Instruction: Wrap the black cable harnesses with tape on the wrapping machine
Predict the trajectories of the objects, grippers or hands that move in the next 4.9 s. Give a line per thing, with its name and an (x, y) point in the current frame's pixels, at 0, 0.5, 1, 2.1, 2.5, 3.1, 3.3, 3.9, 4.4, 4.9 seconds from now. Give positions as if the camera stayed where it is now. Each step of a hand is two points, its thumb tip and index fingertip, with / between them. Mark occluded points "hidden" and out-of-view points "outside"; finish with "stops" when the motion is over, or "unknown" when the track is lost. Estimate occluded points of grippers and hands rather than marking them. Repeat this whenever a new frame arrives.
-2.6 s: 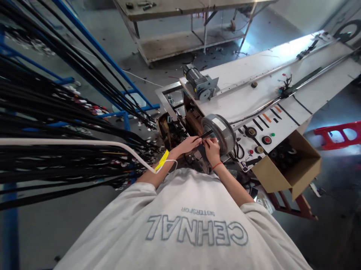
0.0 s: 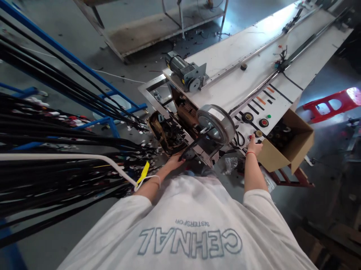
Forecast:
black cable harness: hidden (190, 147) (198, 143) (213, 139) (210, 140) (192, 144) (192, 145) (202, 139) (198, 140) (193, 145)

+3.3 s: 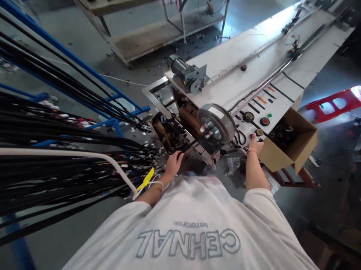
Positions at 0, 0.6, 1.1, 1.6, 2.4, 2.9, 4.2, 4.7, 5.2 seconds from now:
black cable harness: (193, 144) (203, 138) (199, 140) (195, 144) (199, 142) (201, 139) hidden hidden (200, 131)
left hand: (182, 154)/(183, 153) (196, 142)/(197, 141) (194, 156)/(191, 157) (184, 158)/(184, 163) (194, 149)/(195, 153) (197, 147)/(198, 149) unknown

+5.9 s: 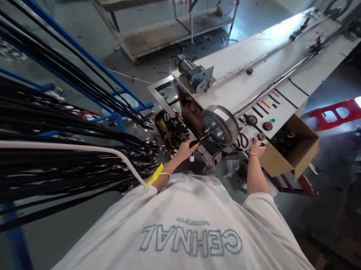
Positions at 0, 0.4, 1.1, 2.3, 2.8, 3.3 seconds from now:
black cable harness: (200, 140) (205, 134) (205, 134) (213, 134) (236, 110) hidden
black-handled scissors: (243, 139) (243, 139) (243, 139) (239, 129) (221, 160) (238, 168)
left hand: (198, 145)/(196, 147) (202, 137)/(201, 143) (204, 134)/(204, 139) (215, 134)/(209, 136) (203, 126)/(200, 125) unknown
right hand: (255, 138)/(260, 146) (256, 138)/(260, 147) (256, 138)/(260, 147) (236, 130)/(232, 130) (224, 152)/(213, 161) (237, 160)/(234, 172)

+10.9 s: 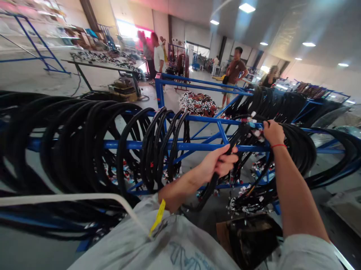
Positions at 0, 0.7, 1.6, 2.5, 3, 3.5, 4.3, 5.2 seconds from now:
black cable harness: (232, 146) (248, 199) hidden outside outside outside outside outside
left hand: (233, 149)/(233, 160) (241, 227)/(234, 231) outside (246, 263)/(235, 249) outside outside outside outside
right hand: (265, 122)/(262, 129) (255, 186)/(247, 195) unknown

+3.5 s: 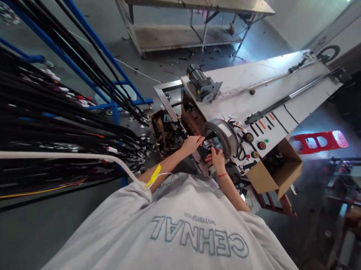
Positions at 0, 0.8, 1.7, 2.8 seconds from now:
black cable harness: (208, 140) (201, 147) (204, 146) (200, 149)
left hand: (204, 138)/(201, 146) (202, 151)/(201, 149) (203, 150)/(202, 151) (195, 149)/(194, 142)
right hand: (212, 147)/(213, 149) (198, 139)/(201, 143) (201, 157)/(196, 150) (253, 156)/(247, 158)

